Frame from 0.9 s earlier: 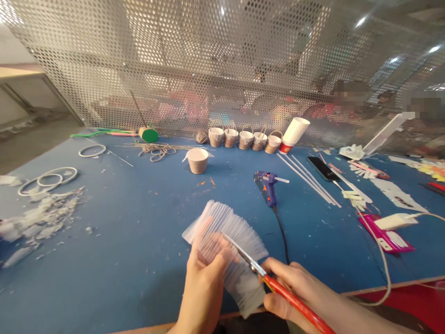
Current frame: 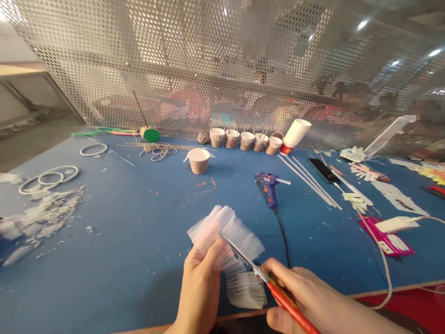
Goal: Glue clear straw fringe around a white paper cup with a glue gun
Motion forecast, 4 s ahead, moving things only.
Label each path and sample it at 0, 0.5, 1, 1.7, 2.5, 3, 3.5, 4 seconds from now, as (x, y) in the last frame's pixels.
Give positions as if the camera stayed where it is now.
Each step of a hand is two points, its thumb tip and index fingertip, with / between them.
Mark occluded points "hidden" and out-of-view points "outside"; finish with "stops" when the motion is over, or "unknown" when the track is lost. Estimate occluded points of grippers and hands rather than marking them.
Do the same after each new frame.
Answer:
red and yellow scissors: (270, 284) (267, 282) (269, 282) (271, 283) (268, 279) (268, 280) (265, 279) (263, 277)
long translucent pleated fringe strip: (221, 241) (222, 243) (222, 243) (223, 241) (225, 242) (228, 250) (227, 252) (227, 255)
left hand: (224, 237)/(229, 242) (233, 246)/(237, 259) (234, 247)/(232, 233) (226, 239)/(214, 219) (230, 244)/(217, 223) (222, 237)/(213, 220) (229, 240)/(222, 221) (232, 242)/(220, 223)
right hand: (270, 314)/(266, 293) (260, 305)/(258, 287) unknown

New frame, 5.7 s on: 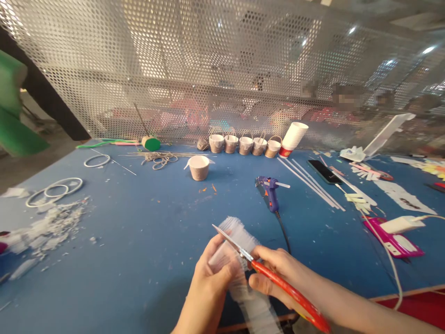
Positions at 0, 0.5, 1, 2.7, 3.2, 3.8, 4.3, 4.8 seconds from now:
red and yellow scissors: (264, 269) (282, 229) (319, 208) (300, 198) stops
long translucent pleated fringe strip: (233, 269) (201, 248) (192, 232) (176, 227) (148, 216) (139, 219) (150, 203) (167, 220)
translucent pleated fringe offcut: hidden (243, 243) (244, 242) hidden (238, 178) (225, 173) stops
white paper cup with fringe: (199, 168) (199, 168) (199, 168) (199, 168) (199, 168) (192, 167) (209, 206) (219, 216)
left hand: (241, 257)/(234, 233) (181, 203)/(172, 187) (238, 276)/(253, 249) (255, 224)/(267, 203) (191, 205)/(204, 195) (185, 206)/(201, 199) (158, 180)/(165, 165) (184, 192)/(187, 180)
right hand: (244, 289)/(259, 280) (272, 235)/(270, 217) (303, 203)/(302, 190) unknown

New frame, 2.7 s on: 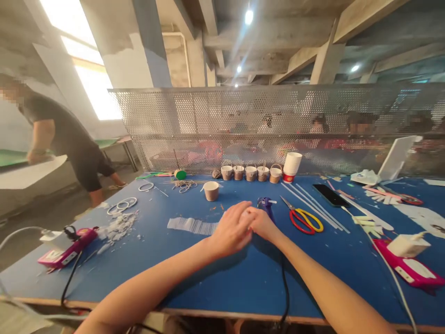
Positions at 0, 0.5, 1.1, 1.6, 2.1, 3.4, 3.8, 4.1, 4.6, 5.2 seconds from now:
long translucent pleated fringe strip: (193, 225) (176, 220) (171, 220) (179, 207) (187, 216) (183, 241) (205, 221) (207, 219) (193, 219) (200, 219)
translucent pleated fringe offcut: hidden (242, 198) (234, 194) stops
white paper cup with fringe: (211, 191) (211, 191) (208, 189) (217, 217) (224, 225) (224, 231) (226, 236) (227, 235) (221, 224) (224, 225)
left hand: (249, 231)/(258, 214) (205, 218)/(215, 211) (201, 218)/(213, 213) (184, 195)/(189, 186) (199, 203)/(202, 196) (218, 222)/(219, 221) (219, 227)/(221, 225) (221, 222)/(222, 223) (204, 205)/(204, 200) (215, 215)/(216, 207)

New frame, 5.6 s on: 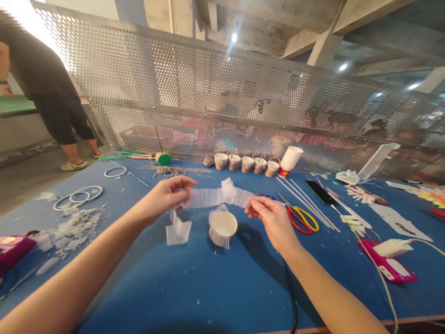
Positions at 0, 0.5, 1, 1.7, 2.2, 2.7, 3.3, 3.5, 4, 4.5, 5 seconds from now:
long translucent pleated fringe strip: (205, 198) (213, 199) (212, 204) (192, 215) (208, 212) (235, 209) (198, 214) (198, 213) (184, 210) (227, 215) (223, 212)
white paper cup with fringe: (223, 228) (223, 228) (223, 228) (226, 227) (228, 230) (226, 230) (226, 230) (226, 230) (232, 228) (235, 236) (229, 235)
left hand: (194, 195)/(197, 187) (197, 195)/(195, 195) (199, 201)/(197, 201) (224, 239)/(226, 242) (234, 237)/(234, 238) (233, 205)/(233, 212) (233, 208)/(236, 215) (231, 212)/(235, 219) (227, 215)/(226, 218) (232, 210)/(225, 218) (230, 210)/(229, 216)
right hand: (251, 200)/(247, 203) (249, 214)/(247, 224) (249, 222)/(247, 226) (248, 215)/(244, 214) (250, 215)/(243, 213) (247, 208)/(246, 211) (248, 224)/(247, 224) (247, 227)/(242, 229) (249, 221)/(244, 222) (244, 223)/(240, 225) (245, 219)/(239, 210)

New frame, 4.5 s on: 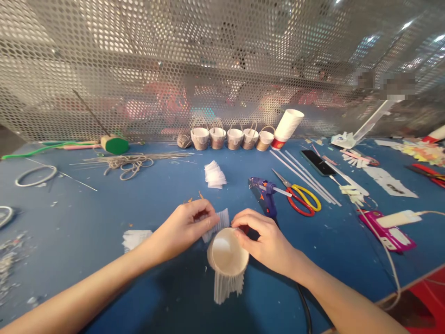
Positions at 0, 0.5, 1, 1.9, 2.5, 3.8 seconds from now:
long translucent pleated fringe strip: (214, 224) (208, 222) (206, 223) (155, 235) (154, 236) (157, 239)
white paper cup with fringe: (229, 253) (220, 255) (220, 255) (229, 269) (234, 269) (233, 261)
left hand: (220, 217)/(212, 227) (217, 217)/(218, 224) (211, 216)/(215, 223) (209, 227)/(226, 232) (211, 236)/(230, 235) (221, 234)/(231, 239)
right hand: (239, 231)/(234, 235) (240, 226)/(231, 216) (238, 222)/(238, 224) (246, 251)/(238, 252) (247, 245)/(236, 250) (241, 236)/(232, 229)

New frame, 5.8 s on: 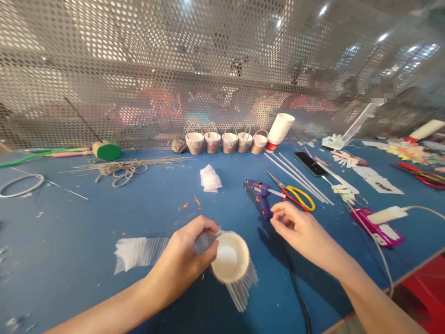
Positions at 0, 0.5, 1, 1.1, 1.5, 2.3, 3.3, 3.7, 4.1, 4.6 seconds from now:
long translucent pleated fringe strip: (159, 250) (147, 251) (162, 250) stops
blue hot glue gun: (259, 195) (259, 191) (298, 268) (296, 274) (276, 285) (267, 284) stops
left hand: (213, 241)/(217, 237) (204, 230)/(209, 246) (212, 290)/(218, 255) (213, 290)/(219, 255) (228, 282)/(232, 239) (235, 280)/(232, 247) (234, 276)/(231, 249) stops
right hand: (271, 217)/(271, 217) (254, 195)/(254, 198) (287, 270)/(285, 273) (287, 278)/(286, 283) (282, 290)/(274, 289) (286, 282)/(273, 288) (285, 280)/(276, 292) (286, 278)/(275, 292) (283, 279)/(274, 292) (287, 280)/(279, 295)

